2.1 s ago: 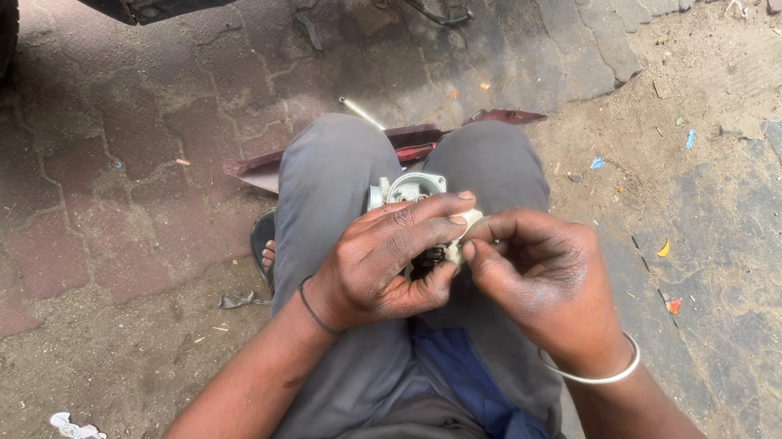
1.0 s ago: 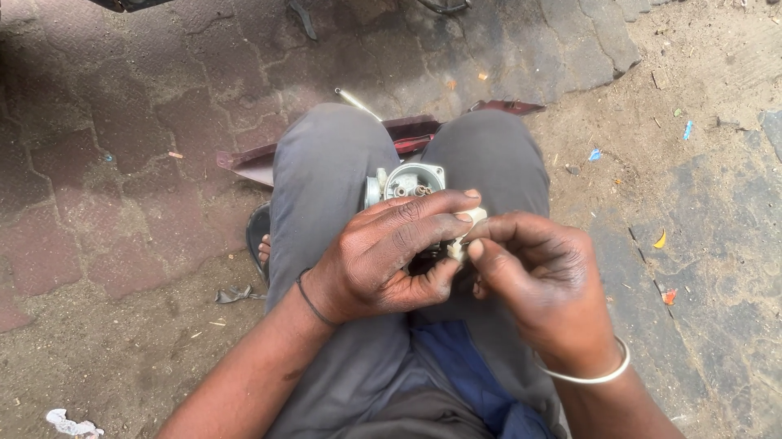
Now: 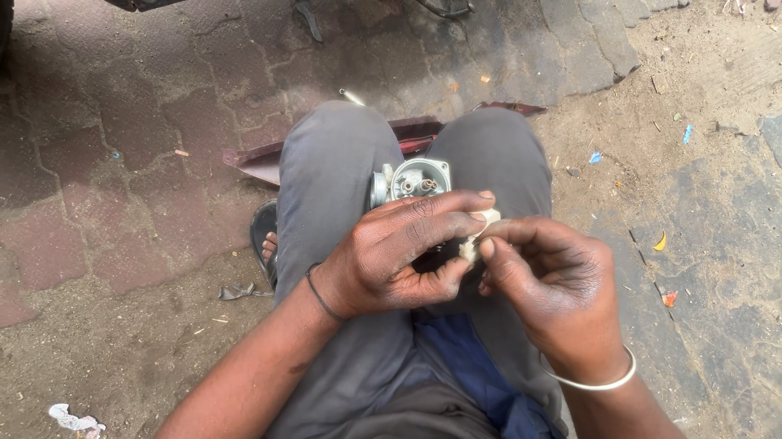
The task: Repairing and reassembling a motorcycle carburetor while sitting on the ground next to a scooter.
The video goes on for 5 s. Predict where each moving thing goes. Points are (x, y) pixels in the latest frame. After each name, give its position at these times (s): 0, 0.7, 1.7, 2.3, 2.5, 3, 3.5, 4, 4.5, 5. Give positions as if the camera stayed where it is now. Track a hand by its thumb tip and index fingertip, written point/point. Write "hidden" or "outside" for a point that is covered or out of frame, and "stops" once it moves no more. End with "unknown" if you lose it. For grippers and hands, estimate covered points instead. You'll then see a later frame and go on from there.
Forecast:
cream plastic carburetor float: (478, 233) (478, 234) (481, 238) (486, 238) (487, 236) (490, 239) (498, 239) stops
small metal float needle valve: hidden hidden hidden (542, 271) (553, 276) (581, 287) hidden hidden hidden hidden
left hand: (466, 260)/(476, 222) (469, 265)/(476, 225) (467, 265)/(480, 225) (470, 263)/(479, 222) (472, 263)/(482, 216) (475, 264)/(475, 215) (491, 276)/(484, 227) (493, 272)/(485, 223) stops
right hand: (490, 246)/(485, 231) (480, 252)/(479, 244) (484, 251)/(484, 243) (553, 276)/(531, 259) (582, 269)/(546, 267) (654, 244)/(600, 249) (479, 283)/(486, 243) (474, 273)/(487, 238) (470, 272)/(486, 238) (469, 270)/(481, 241)

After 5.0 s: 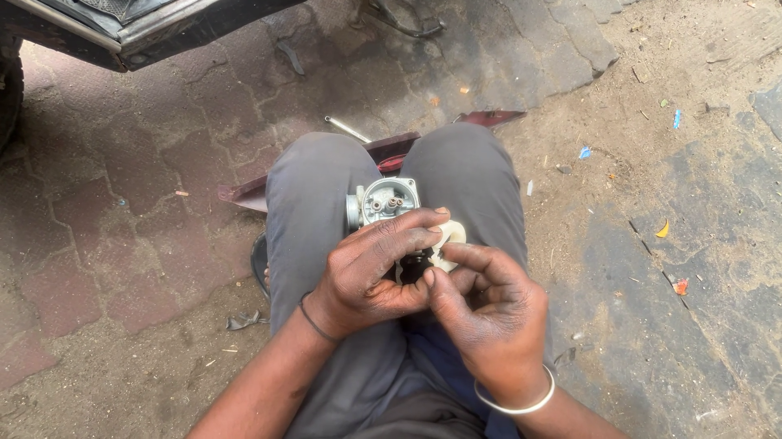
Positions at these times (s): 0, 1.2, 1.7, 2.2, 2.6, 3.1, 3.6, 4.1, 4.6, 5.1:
cream plastic carburetor float: (447, 244) (446, 235) (449, 240) (447, 235) (449, 232) (450, 235) (449, 233) (435, 252) stops
left hand: (448, 273)/(434, 232) (444, 261)/(434, 226) (448, 266)/(437, 226) (448, 262)/(435, 225) (449, 260)/(435, 224) (452, 263)/(436, 226) (452, 261)/(436, 224) (427, 280)/(432, 227) stops
right hand: (433, 279)/(443, 250) (435, 270)/(445, 247) (436, 273)/(446, 244) (437, 267)/(445, 243) (436, 262)/(443, 240) (436, 267)/(444, 242) (439, 264)/(447, 238) (453, 266)/(449, 244) (450, 274)/(448, 253) (445, 275)/(444, 256)

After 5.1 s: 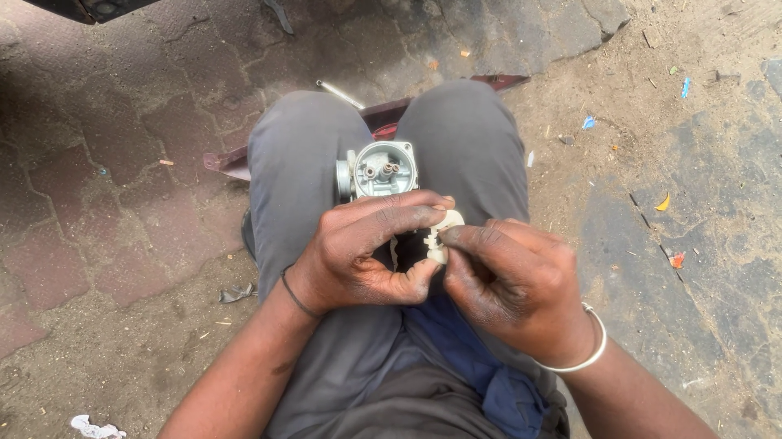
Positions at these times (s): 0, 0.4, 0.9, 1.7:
cream plastic carburetor float: (444, 234) (444, 234) (449, 230) (454, 220)
left hand: (435, 260)/(439, 212) (435, 258)/(439, 213) (443, 259)/(436, 213) (456, 244)/(447, 213)

